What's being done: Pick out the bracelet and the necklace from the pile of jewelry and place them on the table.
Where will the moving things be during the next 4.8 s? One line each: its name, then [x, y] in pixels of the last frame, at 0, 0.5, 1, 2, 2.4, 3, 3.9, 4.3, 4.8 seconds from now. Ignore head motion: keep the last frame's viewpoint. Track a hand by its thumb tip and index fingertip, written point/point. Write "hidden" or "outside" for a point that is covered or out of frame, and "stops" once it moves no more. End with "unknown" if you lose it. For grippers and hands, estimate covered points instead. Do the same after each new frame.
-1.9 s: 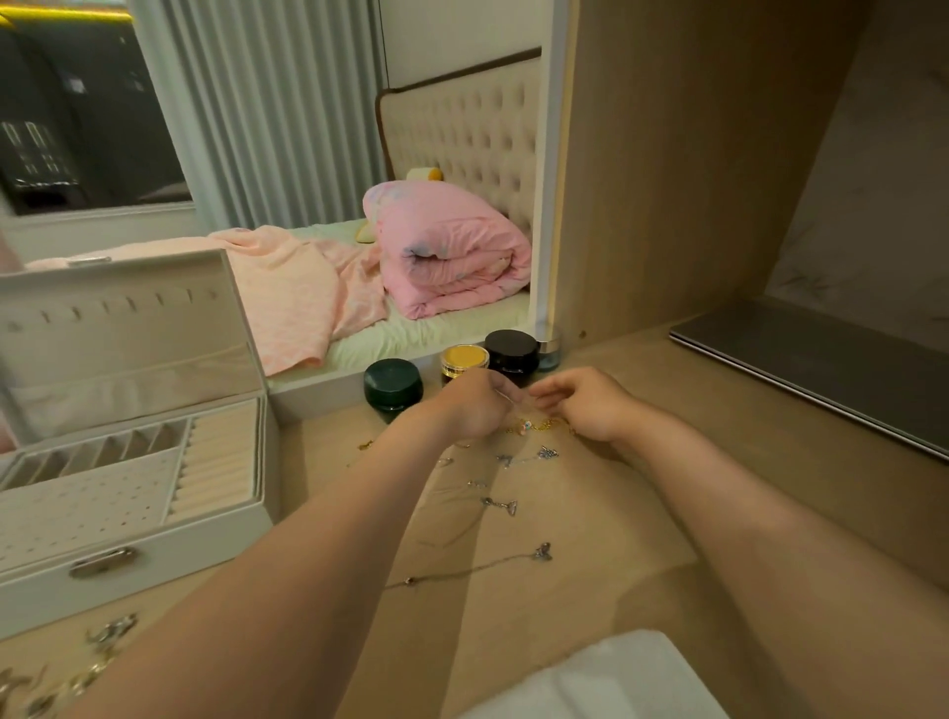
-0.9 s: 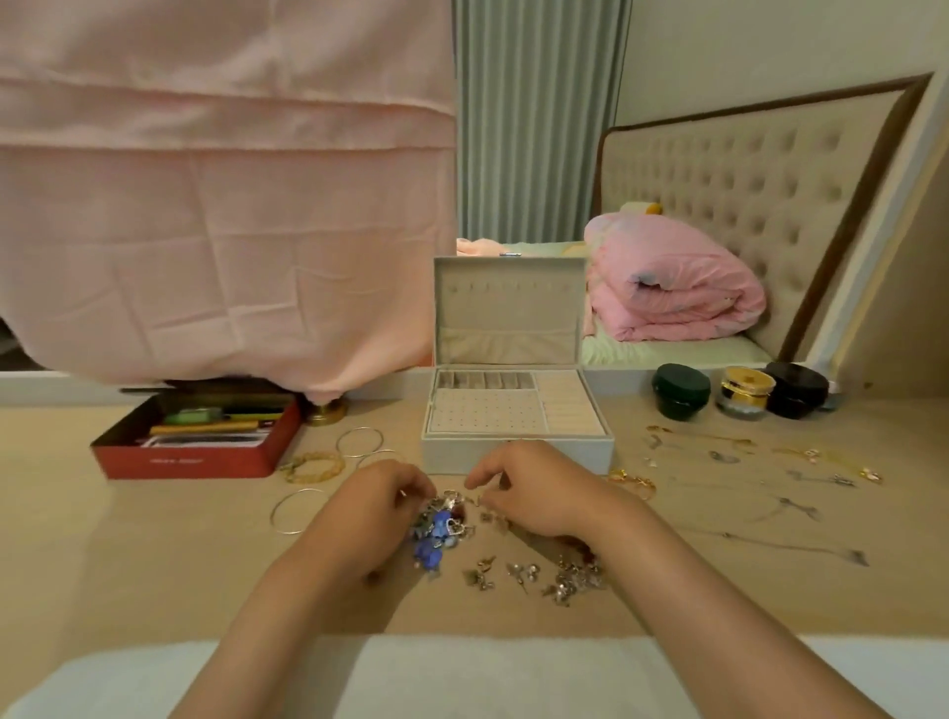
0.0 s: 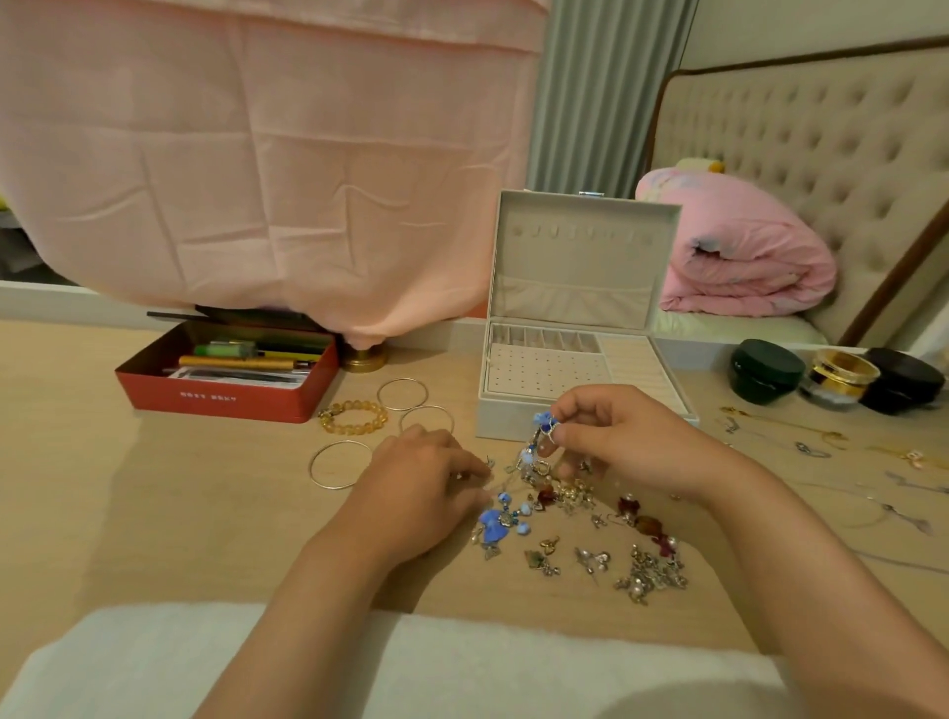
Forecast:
thin silver pendant necklace: hidden [489, 465] [483, 440] [492, 438] [645, 423] [906, 583] [918, 599] stops
blue bow and flower earring: [541, 433] [544, 452] [528, 520] stops
left hand: [498, 480]/[496, 459] [479, 447]/[485, 463] [486, 412]/[502, 426] [481, 411]/[475, 405] [626, 431]/[636, 449] [817, 547]/[827, 576] [570, 513]/[586, 493] [486, 504]/[543, 473] [510, 519]/[537, 483]
right hand: [553, 433]/[544, 432] [562, 454]/[555, 466] [493, 472]/[464, 452] [508, 431]/[507, 457] [672, 391]/[669, 413] outside [644, 529]/[615, 497] [597, 494]/[574, 478] [597, 515]/[579, 503]

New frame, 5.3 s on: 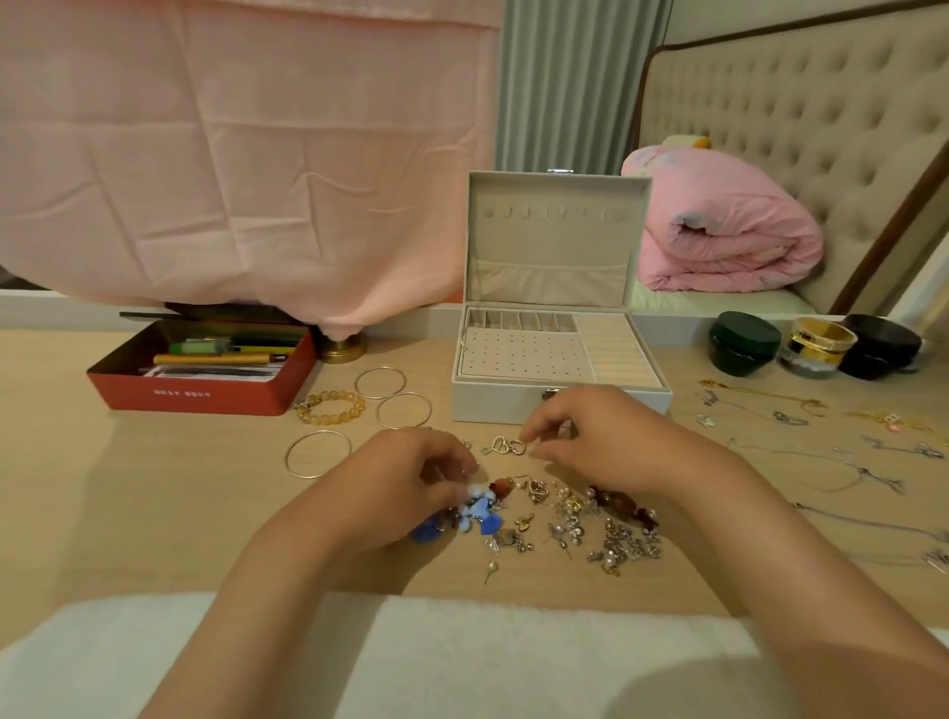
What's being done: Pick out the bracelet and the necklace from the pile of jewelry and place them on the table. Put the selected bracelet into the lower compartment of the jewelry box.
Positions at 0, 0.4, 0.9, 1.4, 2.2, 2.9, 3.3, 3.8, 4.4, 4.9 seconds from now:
white jewelry box insert tray: [556, 348] [556, 348] [556, 348] [556, 348] [549, 357] [558, 346] [550, 357] [539, 365] [465, 352] [168, 474]
dark gray beaded bracelet: [422, 452] [422, 452] [394, 456] stops
left hand: [464, 483]/[479, 469] [377, 440]/[400, 419] [379, 464]/[396, 460] [475, 319]/[492, 310] [513, 306]/[513, 303] [525, 275]/[535, 280] [546, 282]/[544, 283] [549, 406]/[519, 319] [451, 414]/[410, 301] [135, 563]/[96, 453]
right hand: [532, 447]/[515, 439] [518, 456]/[494, 462] [487, 460]/[451, 461] [560, 318]/[538, 314] [572, 311]/[562, 307] [570, 283]/[565, 291] [558, 294]/[546, 295] [535, 356]/[556, 293] [484, 420]/[502, 323] [138, 558]/[167, 476]

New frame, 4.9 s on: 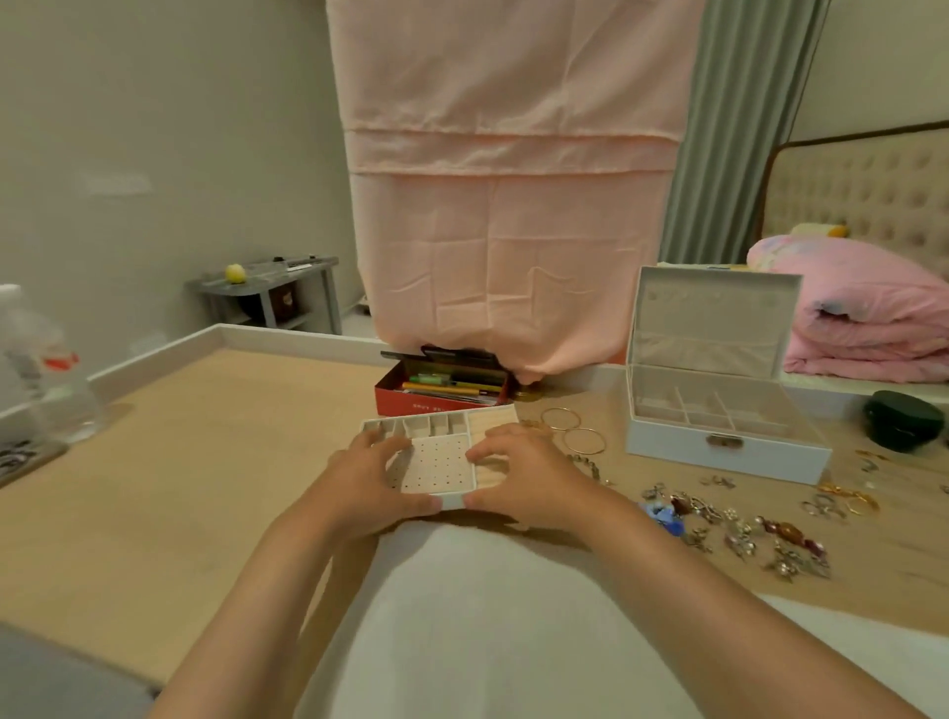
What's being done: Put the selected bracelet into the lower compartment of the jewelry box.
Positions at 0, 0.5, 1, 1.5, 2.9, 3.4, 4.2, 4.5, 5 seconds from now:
white jewelry box insert tray: [442, 455] [407, 476] [376, 488] stops
dark gray beaded bracelet: [583, 468] [574, 468] [565, 468] [634, 401] hidden hidden [655, 420] stops
thin silver bangle: [583, 442] [583, 442] [583, 442] [583, 442] [586, 440] [624, 399] [772, 403] [765, 418] hidden
left hand: [448, 500]/[411, 433] [470, 458]/[449, 417] [583, 463]/[587, 436] [633, 387]/[631, 378] [589, 448]/[585, 445] [618, 385]/[622, 385] [762, 400]/[764, 399] [756, 412]/[751, 402] [551, 443]/[558, 422]
right hand: [461, 492]/[464, 450] [493, 466]/[493, 431] [577, 477]/[571, 480] [645, 381]/[644, 377] [592, 444]/[583, 443] [631, 385]/[624, 387] [791, 400]/[778, 402] [779, 410]/[765, 407] [587, 427]/[568, 425]

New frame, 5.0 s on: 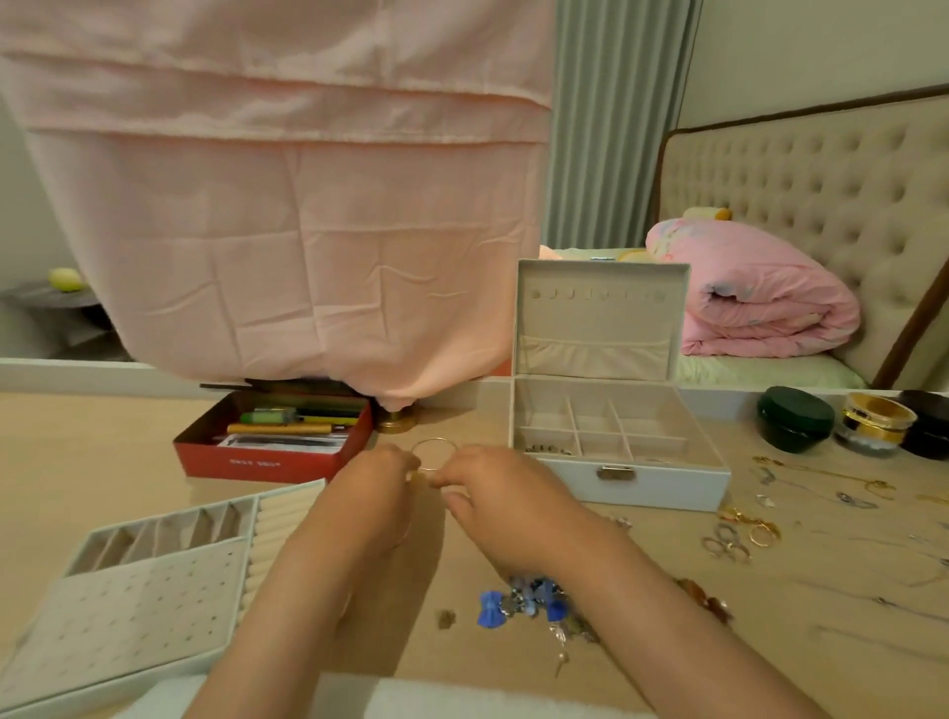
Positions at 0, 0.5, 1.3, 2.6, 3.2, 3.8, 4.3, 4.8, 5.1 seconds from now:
amber beaded bracelet: [391, 481] [404, 486] [534, 393] [540, 419] stops
thin silver bangle: [433, 454] [433, 454] hidden [430, 453] [426, 478] [471, 420] [637, 395] [641, 422] [641, 424]
left hand: [409, 500]/[424, 466] [387, 489]/[400, 484] [518, 366]/[525, 356] [412, 478]/[417, 481] [404, 522]/[409, 519] [461, 425]/[466, 396] [623, 381]/[627, 370] [630, 414]/[627, 391] [601, 401]/[608, 392]
right hand: [443, 483]/[423, 479] [424, 496]/[396, 487] [551, 373]/[544, 364] [437, 435]/[428, 439] [441, 465]/[444, 477] [487, 416]/[487, 420] [653, 372]/[644, 372] [659, 401]/[642, 404] [611, 393]/[600, 396]

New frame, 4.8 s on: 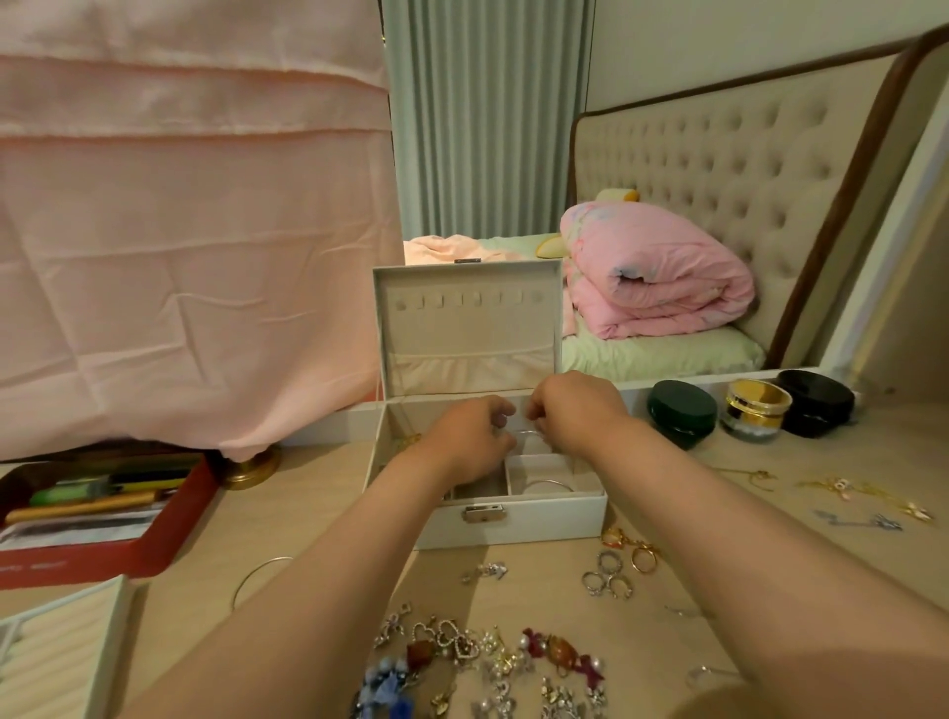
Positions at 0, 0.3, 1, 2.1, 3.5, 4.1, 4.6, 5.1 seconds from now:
large thin silver bangle: [267, 584] [268, 586] [272, 591] [528, 421] [532, 449] stops
small gold and pearl earring: hidden [498, 653] [498, 653] [498, 653] hidden [479, 572] [485, 584] [497, 625]
left hand: [512, 433]/[512, 405] [463, 432]/[471, 420] [224, 632]/[253, 615] [508, 407]/[510, 389] [406, 657]/[421, 625] [430, 603]/[448, 568] [408, 594]/[427, 585] [426, 658]/[440, 637]
right hand: [545, 413]/[530, 418] [478, 420]/[469, 423] [285, 597]/[296, 604] [540, 384]/[533, 384] [477, 663]/[470, 642] [478, 566]/[460, 572] [475, 572]/[456, 574] [492, 613]/[477, 623]

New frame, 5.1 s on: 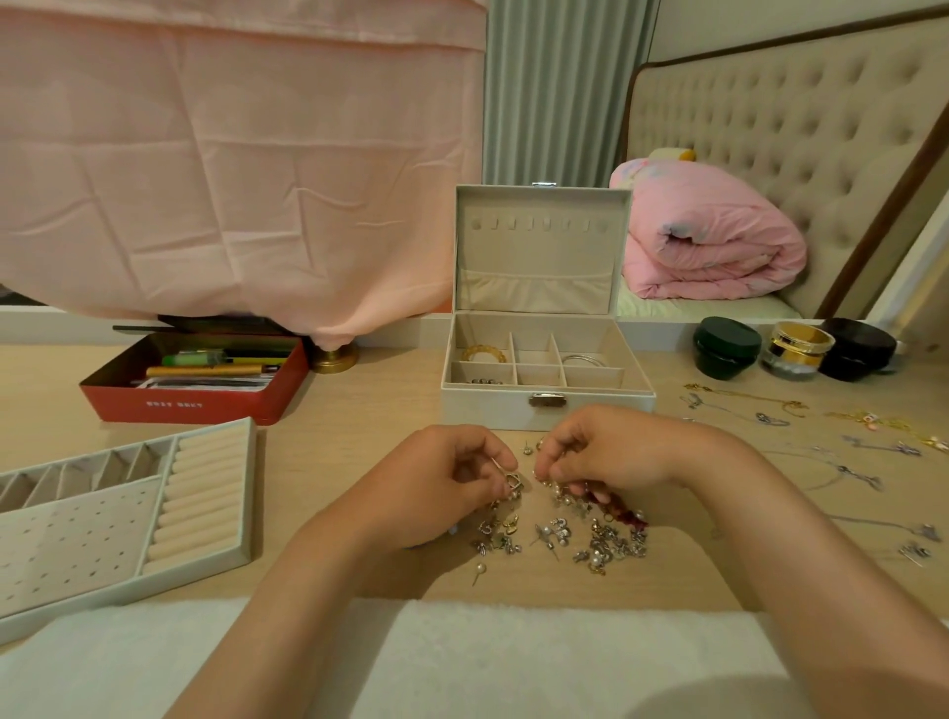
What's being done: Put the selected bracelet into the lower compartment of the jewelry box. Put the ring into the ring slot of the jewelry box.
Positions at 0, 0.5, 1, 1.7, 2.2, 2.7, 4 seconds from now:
white jewelry box insert tray: [107, 519] [107, 519] [107, 519] [133, 517] [177, 499] [426, 360] [543, 349]
blue bow and flower earring: [468, 506] [468, 506] [482, 479] [490, 481] stops
blue bow and bead earring: [427, 533] [427, 533] [414, 508] hidden hidden [401, 517] [401, 517]
left hand: [505, 485]/[517, 470] [427, 504]/[437, 484] [386, 481]/[427, 490] [184, 477]/[185, 447] [57, 525]/[7, 470] [380, 433]/[329, 322] [507, 362]/[480, 328]
right hand: [554, 469]/[540, 476] [514, 456]/[498, 454] [486, 479]/[460, 454] [275, 503]/[290, 434] [172, 577]/[176, 478] [490, 419]/[492, 317] [599, 377]/[601, 336]

